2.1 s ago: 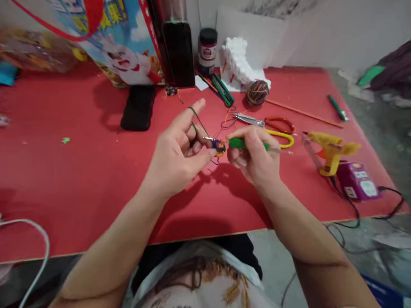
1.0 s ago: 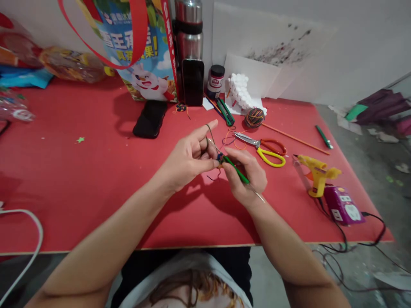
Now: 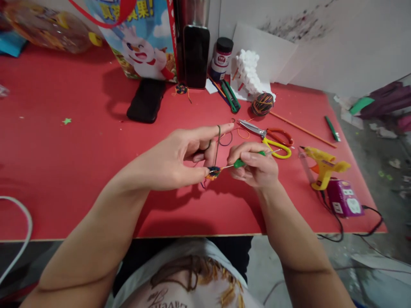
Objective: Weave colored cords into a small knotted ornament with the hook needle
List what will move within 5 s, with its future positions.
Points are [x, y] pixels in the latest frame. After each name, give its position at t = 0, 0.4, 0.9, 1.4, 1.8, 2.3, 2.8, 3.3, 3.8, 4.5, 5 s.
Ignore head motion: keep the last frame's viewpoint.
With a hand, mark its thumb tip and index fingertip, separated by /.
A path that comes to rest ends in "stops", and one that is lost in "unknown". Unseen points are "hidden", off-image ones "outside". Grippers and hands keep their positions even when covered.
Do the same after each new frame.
green-handled crochet hook: [247, 160] [250, 160] [252, 158] [254, 158] [247, 161] [227, 169] [229, 170] [235, 170] [253, 161] [256, 157] [251, 145]
small multicolored cord ornament in progress: [213, 173] [212, 173] [211, 168] [210, 163] [209, 149] [216, 141] [215, 142] [211, 141] [212, 152] [228, 158] [228, 143]
left hand: [210, 175]/[242, 130] [207, 177]/[242, 129] [208, 173]/[236, 134] [208, 169]/[228, 130] [212, 153]/[212, 115] [219, 144]/[215, 117] [215, 143]/[221, 103] [207, 141]/[220, 105] [211, 155]/[231, 116] [235, 158]/[236, 115] [228, 141]/[228, 119]
right hand: [241, 154]/[231, 160] [240, 154]/[231, 159] [239, 152]/[231, 157] [236, 150]/[229, 154] [234, 152]/[222, 152] [216, 161]/[215, 146] [218, 160]/[215, 146] [222, 160]/[215, 152] [236, 151]/[227, 154] [248, 149]/[238, 153] [248, 137]/[236, 137]

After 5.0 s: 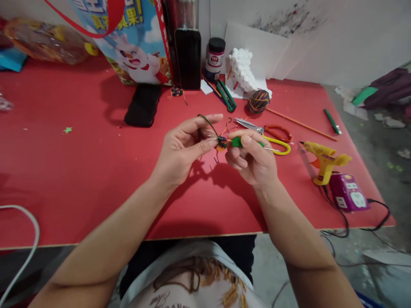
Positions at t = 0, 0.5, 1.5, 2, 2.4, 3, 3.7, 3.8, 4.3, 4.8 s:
green-handled crochet hook: [245, 143] [243, 144] [240, 149] [247, 144] [247, 143] [250, 140] [251, 143] [251, 143] [242, 148] [240, 152]
left hand: [221, 140]/[220, 119] [220, 139]/[216, 112] [224, 140]/[204, 99] [228, 144]/[202, 98] [219, 141]/[212, 105] [207, 124]/[219, 144] [210, 126]/[212, 142] [211, 130]/[216, 144] [212, 127]/[215, 133] [227, 150]/[221, 129]
right hand: [241, 135]/[230, 136] [238, 137]/[233, 139] [238, 143]/[230, 145] [246, 135]/[236, 131] [244, 135]/[232, 129] [244, 132]/[236, 128] [238, 139]/[232, 128] [239, 139]/[233, 128] [229, 145]/[222, 132] [227, 147]/[222, 136]

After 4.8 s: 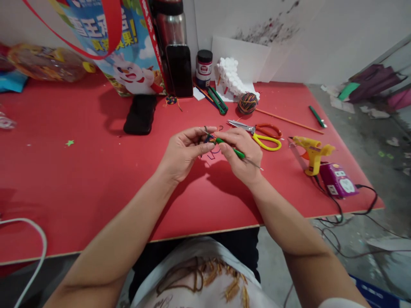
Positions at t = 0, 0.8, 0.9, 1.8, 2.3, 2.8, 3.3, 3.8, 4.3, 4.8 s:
left hand: [220, 148]/[214, 130] [217, 145]/[210, 122] [219, 149]/[211, 121] [219, 143]/[210, 122] [218, 143]/[210, 120] [218, 141]/[209, 120] [221, 143]/[208, 122] [221, 143]/[211, 125] [220, 143]/[207, 116] [219, 143]/[209, 120]
right hand: [220, 145]/[214, 136] [219, 146]/[215, 140] [221, 147]/[216, 141] [228, 145]/[221, 142] [231, 138]/[222, 136] [230, 139]/[220, 135] [227, 141]/[219, 138] [226, 148]/[219, 139] [233, 143]/[222, 135] [228, 146]/[221, 140]

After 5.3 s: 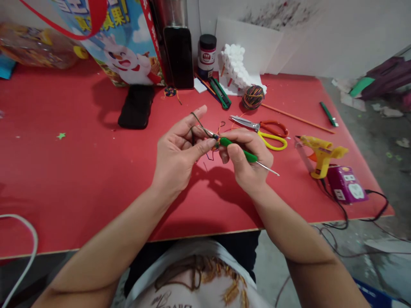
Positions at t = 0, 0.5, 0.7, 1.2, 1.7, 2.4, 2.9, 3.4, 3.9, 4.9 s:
green-handled crochet hook: [239, 151] [233, 158] [234, 154] [236, 159] [242, 157] [255, 155] [262, 152] [261, 148] [243, 142] [243, 139]
small multicolored cord ornament in progress: [216, 141] [217, 144] [215, 145] [214, 143] [213, 143] [211, 145] [211, 151] [212, 154] [216, 144] [220, 141]
left hand: [219, 140]/[208, 110] [219, 142]/[208, 113] [219, 143]/[208, 112] [216, 140]/[206, 112] [214, 140]/[195, 94] [214, 142]/[206, 111] [218, 146]/[214, 115] [220, 149]/[219, 120] [219, 144]/[209, 112] [223, 141]/[211, 121]
right hand: [227, 146]/[222, 138] [218, 157]/[218, 143] [221, 151]/[216, 143] [223, 161]/[220, 142] [231, 155]/[223, 143] [244, 150]/[234, 145] [256, 144]/[242, 144] [263, 134]/[243, 144] [248, 126]/[231, 135] [248, 125]/[228, 131]

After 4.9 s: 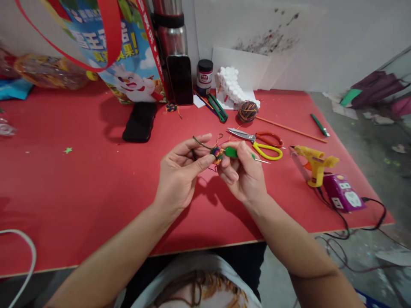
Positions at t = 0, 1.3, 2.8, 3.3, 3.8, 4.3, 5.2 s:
green-handled crochet hook: [238, 153] [242, 156] [239, 165] [237, 168] [231, 178] [237, 170] [239, 170]
small multicolored cord ornament in progress: [217, 155] [215, 158] stops
left hand: [220, 156]/[209, 137] [214, 157]/[209, 138] [215, 154]/[199, 124] [216, 157]/[192, 118] [222, 161]/[203, 126] [213, 159]/[197, 119] [214, 158]/[201, 121]
right hand: [241, 141]/[225, 146] [243, 143]/[232, 152] [233, 159]/[224, 150] [230, 159]/[219, 155] [218, 171]/[210, 162] [227, 165]/[218, 155] [231, 166]/[220, 154]

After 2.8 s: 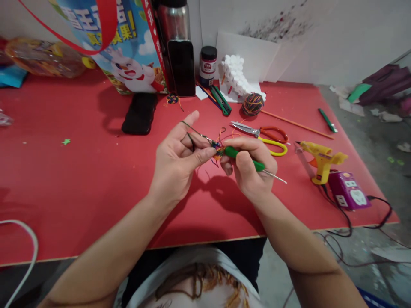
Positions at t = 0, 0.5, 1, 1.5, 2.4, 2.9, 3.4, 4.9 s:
green-handled crochet hook: [244, 159] [242, 162] [235, 172] [243, 165] [245, 164] [241, 166] [242, 166] [256, 170]
small multicolored cord ornament in progress: [217, 150] [218, 151] [218, 153] [213, 152] [216, 152] [218, 156] [217, 157] [209, 154]
left hand: [219, 147]/[202, 114] [220, 150]/[195, 108] [227, 154]/[206, 117] [217, 151]/[200, 109] [218, 151]/[205, 110] [223, 155]/[204, 108] [226, 157]/[203, 101] [212, 152]/[194, 97]
right hand: [238, 152]/[229, 142] [234, 153]/[223, 148] [221, 165]/[213, 155] [232, 158]/[222, 147] [236, 159]/[225, 147] [234, 161]/[223, 150] [230, 162]/[219, 150] [243, 167]/[229, 155]

